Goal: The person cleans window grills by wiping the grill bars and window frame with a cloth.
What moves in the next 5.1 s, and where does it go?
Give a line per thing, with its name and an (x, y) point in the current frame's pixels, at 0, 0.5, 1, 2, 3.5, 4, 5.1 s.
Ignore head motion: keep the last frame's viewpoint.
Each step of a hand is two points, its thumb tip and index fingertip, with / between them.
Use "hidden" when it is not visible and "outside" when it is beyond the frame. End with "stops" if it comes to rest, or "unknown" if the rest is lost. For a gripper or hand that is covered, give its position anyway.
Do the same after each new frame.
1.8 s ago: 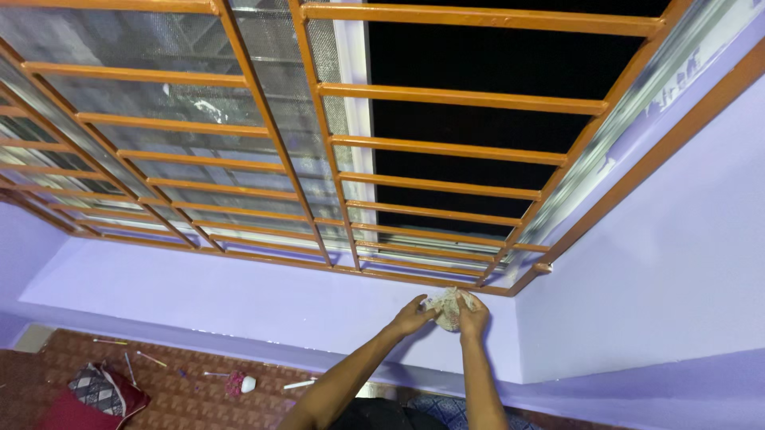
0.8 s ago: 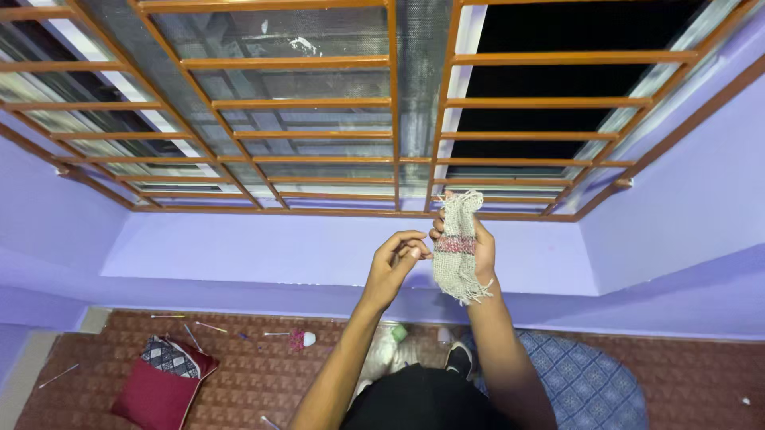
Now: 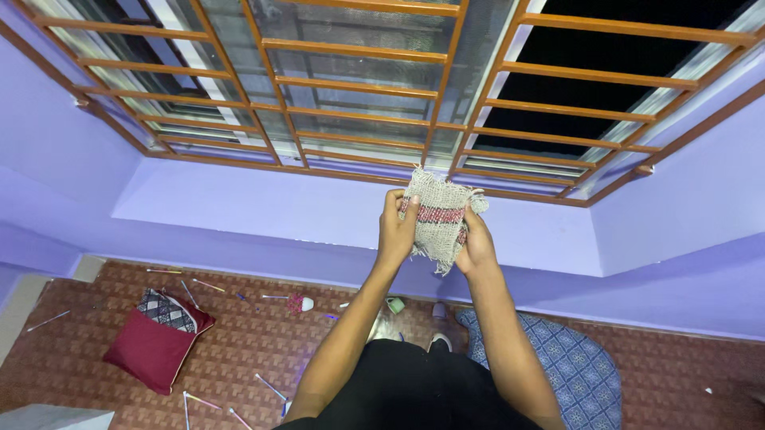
beige woven cloth with a red stripe: (440, 217) (458, 195) (529, 176) (534, 105) hidden hidden hidden
left hand: (412, 196)/(417, 200) (459, 193)/(459, 181) (511, 163)/(514, 151) (517, 118)/(518, 110) (510, 106)/(515, 88) (609, 112)/(611, 107) (617, 117)/(625, 104)
right hand: (467, 204)/(447, 199) (477, 206)/(469, 186) (543, 177)/(546, 171) (536, 119)/(540, 94) (527, 113)/(532, 85) (628, 120)/(638, 97) (631, 127)/(645, 100)

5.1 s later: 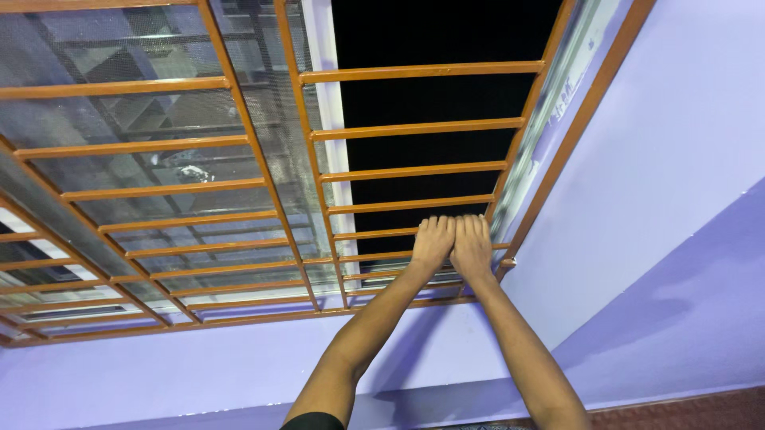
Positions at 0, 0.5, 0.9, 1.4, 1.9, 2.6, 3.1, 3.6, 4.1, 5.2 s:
beige woven cloth with a red stripe: hidden (360, 207) (395, 210) (437, 213) (366, 232) (368, 225) (410, 232) (420, 223) (397, 241) (388, 224)
left hand: (445, 232)/(447, 222) (358, 228)/(357, 209) (396, 234)/(397, 210) (424, 230)/(426, 215) (369, 237)/(364, 218) (369, 240)/(366, 214) (397, 233)/(401, 207) (413, 223)/(424, 220) (373, 234)/(384, 224) (365, 241)/(360, 209)
right hand: (454, 238)/(454, 218) (369, 228)/(366, 206) (410, 236)/(405, 216) (434, 231)/(435, 209) (374, 231)/(370, 215) (373, 220)/(373, 216) (411, 220)/(417, 219) (415, 222)/(421, 207) (421, 221)/(410, 221) (374, 240)/(372, 231)

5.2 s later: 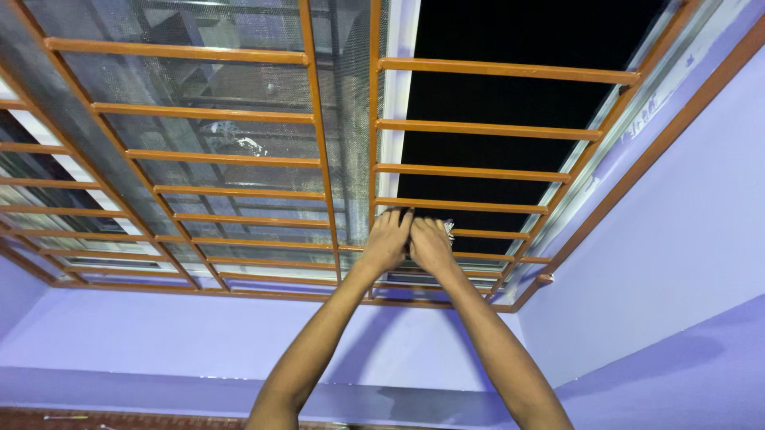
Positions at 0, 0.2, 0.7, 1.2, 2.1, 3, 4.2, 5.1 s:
beige woven cloth with a red stripe: (430, 228) (426, 230) (493, 233) (453, 225) (415, 233) (427, 228) (466, 225) (440, 223)
left hand: (405, 242)/(405, 210) (412, 245)/(414, 224) (480, 236)/(481, 230) (440, 239)/(440, 226) (407, 240)/(407, 224) (406, 239)/(409, 220) (456, 239)/(459, 220) (426, 237)/(430, 216)
right hand: (413, 242)/(413, 233) (425, 237)/(429, 226) (496, 244)/(495, 232) (458, 234)/(457, 225) (421, 242)/(416, 220) (417, 245)/(418, 221) (471, 244)/(471, 221) (450, 245)/(442, 218)

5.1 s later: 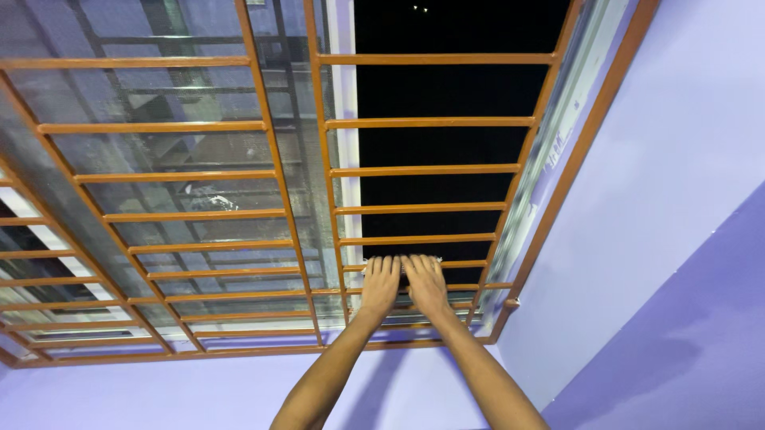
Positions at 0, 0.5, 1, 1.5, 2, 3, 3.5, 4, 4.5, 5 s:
beige woven cloth with a red stripe: (403, 262) (438, 269) (358, 210) (411, 204) (372, 211) (379, 207) (464, 215) (370, 205) (381, 226) (369, 243)
left hand: (392, 276)/(393, 256) (433, 284)/(437, 265) (350, 221)/(354, 200) (394, 217)/(403, 191) (365, 221)/(366, 197) (366, 215)/(369, 194) (453, 221)/(453, 205) (349, 211)/(348, 191) (354, 248)/(357, 227) (358, 254)/(359, 236)
right hand: (415, 281)/(404, 256) (449, 283)/(443, 264) (370, 218)/(362, 200) (421, 215)/(414, 190) (384, 221)/(376, 199) (392, 217)/(386, 196) (473, 224)/(471, 201) (367, 212)/(359, 189) (375, 249)/(366, 224) (372, 245)/(367, 228)

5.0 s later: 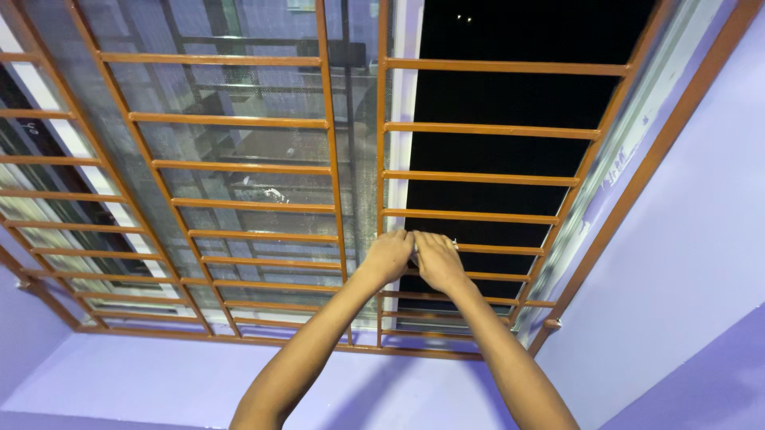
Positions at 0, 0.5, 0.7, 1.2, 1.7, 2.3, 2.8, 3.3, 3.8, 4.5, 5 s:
beige woven cloth with a red stripe: (417, 246) (485, 245) (459, 242) (501, 246) (446, 245) (334, 403) (330, 416) (335, 386) (405, 327) (406, 296) (425, 293)
left hand: (405, 256)/(408, 238) (469, 258)/(478, 239) (441, 254)/(451, 239) (488, 254)/(495, 237) (427, 274)/(435, 252) (320, 396)/(324, 392) (329, 406)/(323, 390) (338, 385)/(335, 375) (386, 316)/(391, 313) (396, 303)/(396, 290) (418, 301)/(421, 287)
right hand: (420, 248)/(416, 231) (485, 256)/(486, 238) (463, 254)/(462, 228) (505, 254)/(502, 233) (446, 274)/(445, 247) (337, 387)/(337, 369) (335, 374)/(334, 377) (350, 380)/(373, 354) (423, 327)/(426, 320) (411, 305)/(414, 282) (433, 302)/(429, 287)

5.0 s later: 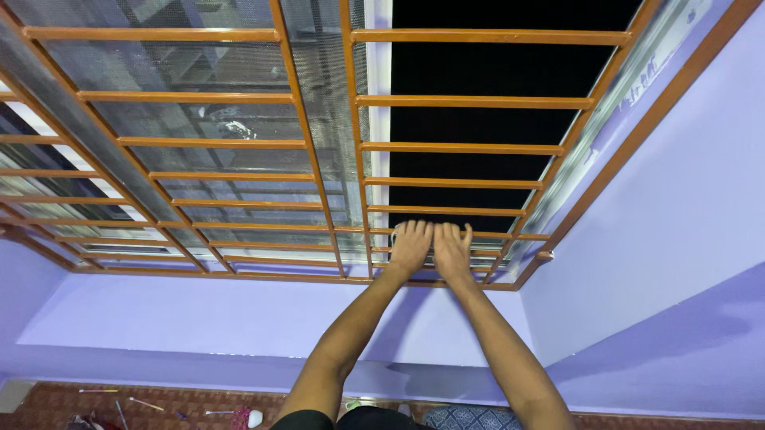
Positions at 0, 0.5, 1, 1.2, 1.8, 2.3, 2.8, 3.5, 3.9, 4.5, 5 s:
beige woven cloth with a red stripe: (430, 233) (458, 238) (487, 243) (485, 241) (416, 239) (473, 238) (407, 237) (449, 236) (403, 242) (407, 259) (477, 256)
left hand: (423, 240)/(426, 227) (399, 243)/(401, 229) (486, 245)/(488, 231) (482, 244)/(484, 232) (412, 242)/(413, 226) (470, 244)/(474, 225) (405, 242)/(408, 221) (446, 247)/(450, 227) (398, 267)/(403, 248) (402, 271)/(405, 251) (468, 267)/(474, 246)
right hand: (439, 242)/(435, 227) (409, 246)/(407, 229) (494, 246)/(496, 230) (488, 244)/(492, 228) (422, 243)/(420, 224) (480, 242)/(481, 225) (418, 244)/(415, 220) (458, 248)/(457, 226) (416, 264)/(410, 246) (408, 273)/(411, 249) (483, 263)/(483, 245)

